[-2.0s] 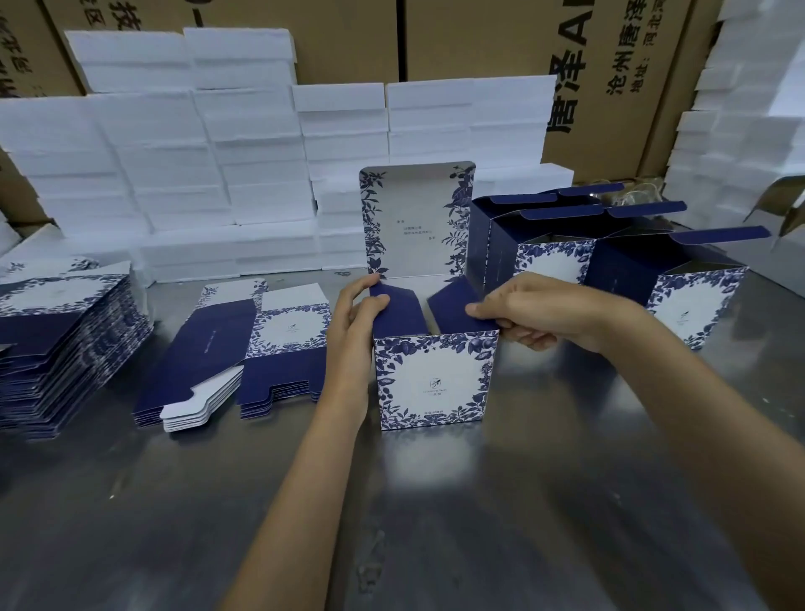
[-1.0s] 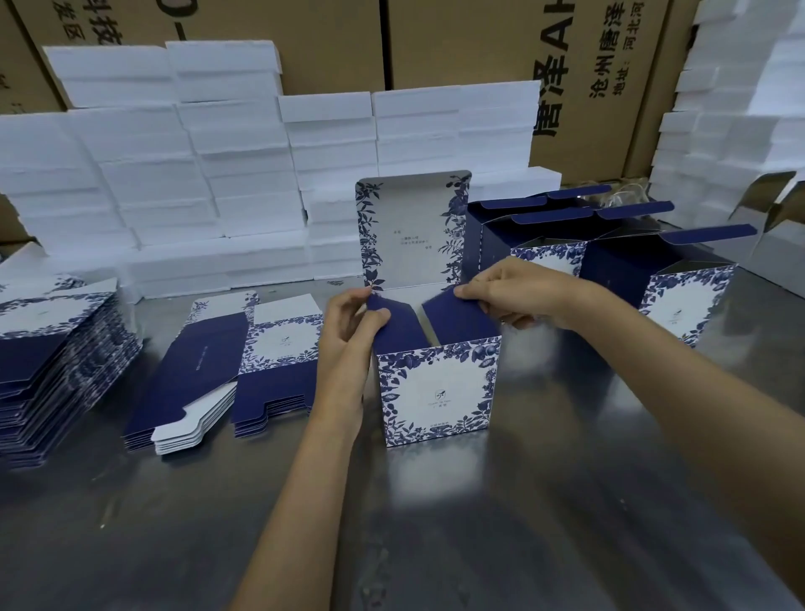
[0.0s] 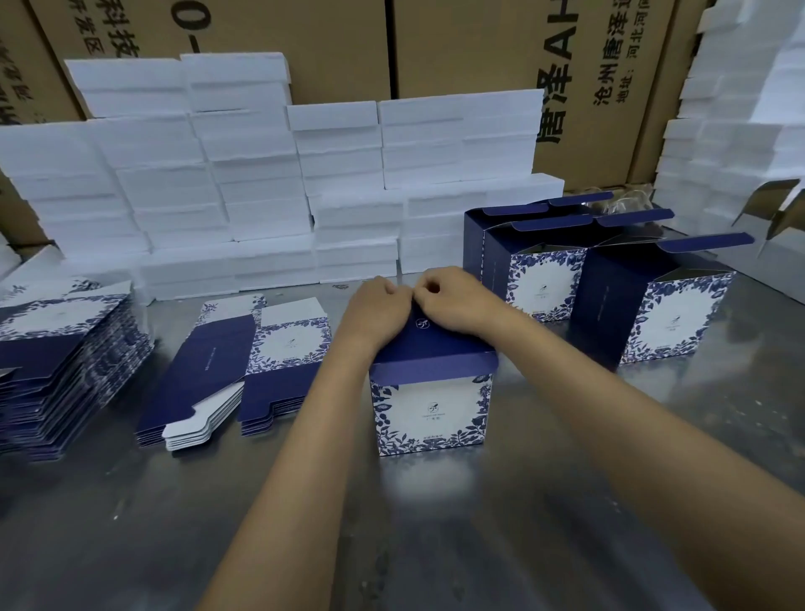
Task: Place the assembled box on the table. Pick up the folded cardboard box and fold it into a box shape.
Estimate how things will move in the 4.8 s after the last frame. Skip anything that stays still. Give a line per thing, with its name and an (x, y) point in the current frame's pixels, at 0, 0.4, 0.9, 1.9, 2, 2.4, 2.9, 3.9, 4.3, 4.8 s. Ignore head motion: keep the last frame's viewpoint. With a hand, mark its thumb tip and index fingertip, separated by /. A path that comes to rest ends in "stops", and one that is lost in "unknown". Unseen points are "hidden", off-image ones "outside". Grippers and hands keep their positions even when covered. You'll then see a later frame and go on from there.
navy and white floral cardboard box: (431, 382) (434, 380) (437, 381) (432, 369) (433, 370) (433, 369) (477, 355) (578, 307) stops
left hand: (399, 292)/(403, 300) (390, 296)/(398, 302) (370, 305)/(372, 309) (429, 344)/(421, 339) (433, 359)/(423, 343) (410, 357)/(416, 341) (462, 351)/(471, 329) (562, 308)/(565, 273) (514, 324)/(486, 271) (304, 358)/(308, 323)
right hand: (420, 291)/(422, 306) (421, 294)/(423, 305) (439, 294)/(447, 308) (431, 359)/(427, 339) (431, 356)/(429, 340) (442, 353)/(435, 336) (471, 379)/(479, 339) (549, 331)/(585, 288) (500, 355)/(520, 277) (328, 383)/(355, 371)

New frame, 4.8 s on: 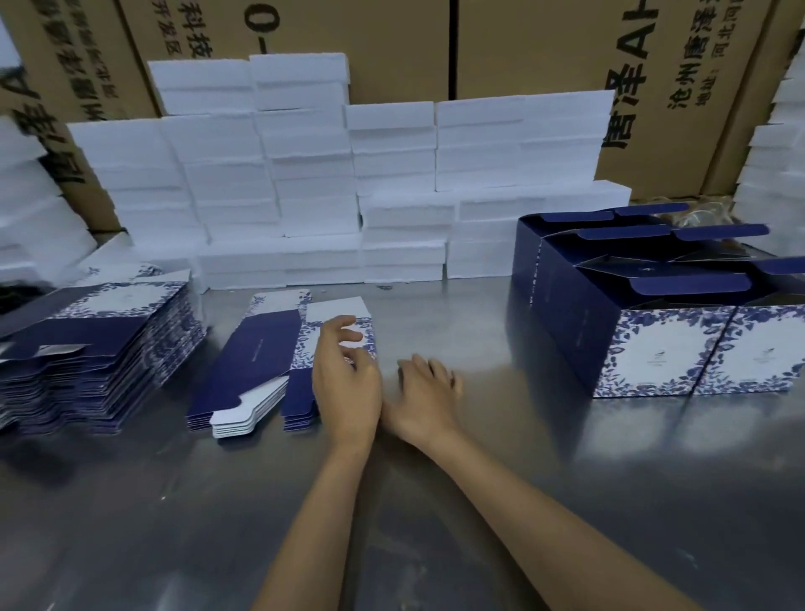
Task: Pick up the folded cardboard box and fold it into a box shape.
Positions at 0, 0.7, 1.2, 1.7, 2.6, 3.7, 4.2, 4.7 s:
navy and white floral cardboard box: (292, 355) (371, 305) (433, 303) (475, 304) (437, 336) (460, 347) (457, 343) (451, 343)
left hand: (349, 358)/(355, 323) (327, 346)/(301, 317) (384, 354)/(377, 313) (387, 376)/(428, 324) (377, 337)/(375, 329) (366, 323)/(353, 311) (446, 367)/(407, 295) (444, 337)/(434, 318)
right hand: (370, 385)/(397, 375) (440, 338)/(452, 316) (485, 356)/(498, 326) (518, 316)/(485, 319) (502, 351)/(489, 349) (524, 336)/(505, 346) (517, 328)/(482, 314) (465, 359)/(482, 321)

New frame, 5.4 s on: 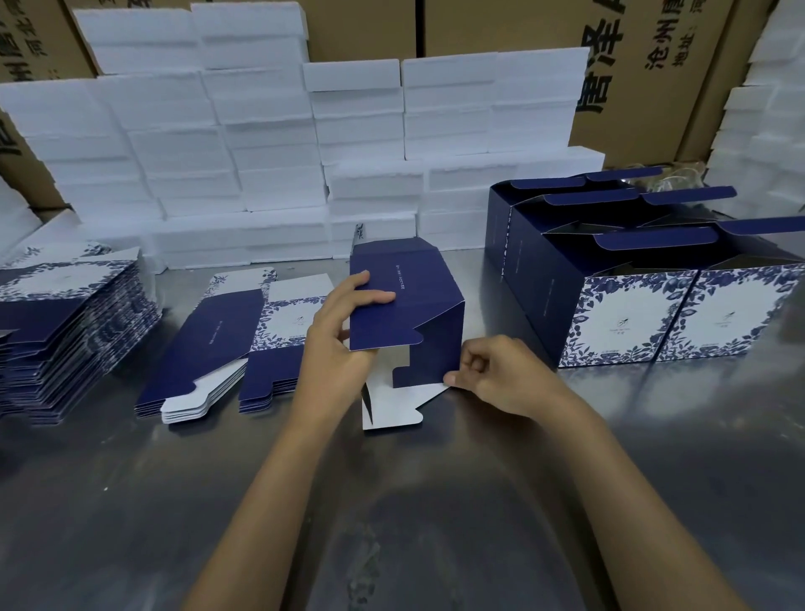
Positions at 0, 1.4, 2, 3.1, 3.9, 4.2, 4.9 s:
navy and white floral cardboard box: (409, 321) (406, 320) (406, 321) (413, 325) (417, 325) (404, 295) (410, 322)
left hand: (388, 333)/(393, 295) (392, 330)/(393, 297) (394, 335)/(395, 296) (400, 321)/(401, 303) (392, 318)/(394, 294) (344, 305)/(347, 275) (424, 383)/(434, 403)
right hand: (443, 378)/(468, 384) (446, 323)/(476, 336) (430, 301)/(437, 273) (415, 318)/(412, 296) (439, 313)/(428, 301) (495, 295)/(485, 290) (442, 330)/(426, 294)

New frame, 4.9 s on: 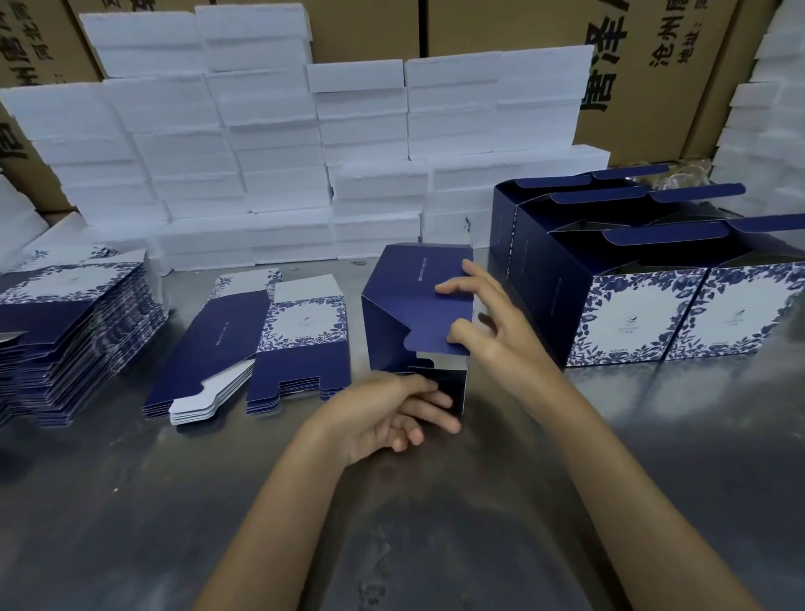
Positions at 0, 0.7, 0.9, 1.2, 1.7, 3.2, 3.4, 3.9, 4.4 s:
navy and white floral cardboard box: (418, 322) (419, 321) (417, 323) (417, 327) (421, 327) (427, 316) (431, 314) (440, 316) (440, 315)
left hand: (431, 384)/(442, 404) (419, 326)/(412, 291) (412, 323)/(415, 297) (418, 320)/(417, 302) (412, 316)/(421, 302) (425, 355)/(388, 274) (422, 361)/(374, 280) (425, 366)/(382, 281) (422, 365)/(382, 281)
right hand: (450, 330)/(433, 294) (441, 327)/(436, 295) (436, 330)/(433, 297) (427, 320)/(428, 301) (440, 318)/(435, 298) (433, 359)/(446, 299) (430, 343)/(453, 301) (442, 324)/(469, 300) (440, 325)/(465, 301)

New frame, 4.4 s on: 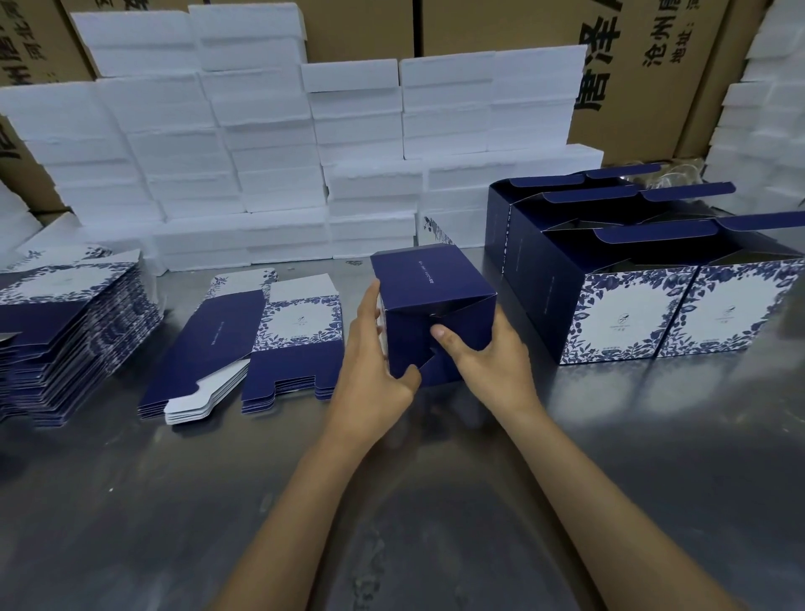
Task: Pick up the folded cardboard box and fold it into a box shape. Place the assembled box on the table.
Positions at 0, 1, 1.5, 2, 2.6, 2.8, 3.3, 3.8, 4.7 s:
navy and white floral cardboard box: (434, 314) (435, 328) (448, 332) (448, 332) (449, 335) (450, 332) (424, 337) (425, 345) (419, 346)
left hand: (416, 364)/(376, 280) (371, 293)/(376, 292) (404, 292)/(394, 316) (394, 290)/(380, 312) (401, 273)/(375, 295) (392, 277)/(380, 292) (378, 267)/(367, 277) (388, 293)/(369, 274) (380, 302)/(369, 278)
right hand: (434, 324)/(459, 300) (460, 276)/(463, 270) (458, 304)/(470, 263) (460, 299)/(473, 270) (469, 308)/(466, 280) (474, 305)/(468, 273) (504, 253)/(443, 278) (462, 304)/(463, 326) (451, 268)/(491, 290)

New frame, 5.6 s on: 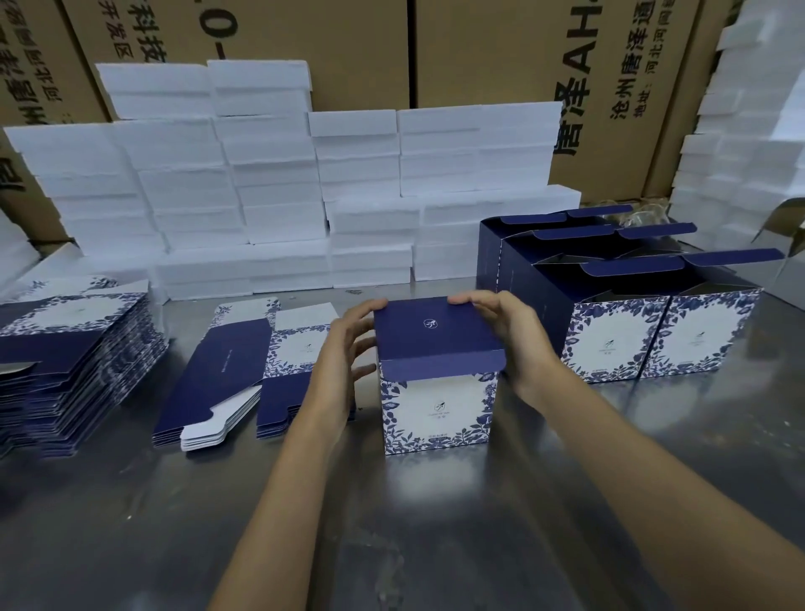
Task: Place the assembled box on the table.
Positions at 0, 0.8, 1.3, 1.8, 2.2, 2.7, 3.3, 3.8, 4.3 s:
navy and white floral cardboard box: (436, 377) (441, 377) (441, 379) (444, 379) (451, 383) (455, 385) (456, 383) (465, 351) (464, 292)
left hand: (369, 313)/(391, 300) (405, 291)/(411, 303) (382, 295)/(391, 312) (392, 291)/(384, 288) (437, 336)/(426, 332) (451, 373)/(438, 357) (429, 381)/(430, 356) (432, 375)/(438, 317) (445, 327)/(439, 301)
right hand: (475, 301)/(449, 301) (424, 298)/(431, 307) (451, 298)/(460, 303) (433, 304)/(437, 310) (447, 328)/(440, 332) (453, 376)/(451, 356) (467, 367)/(457, 348) (476, 372)/(487, 315) (463, 317)/(488, 257)

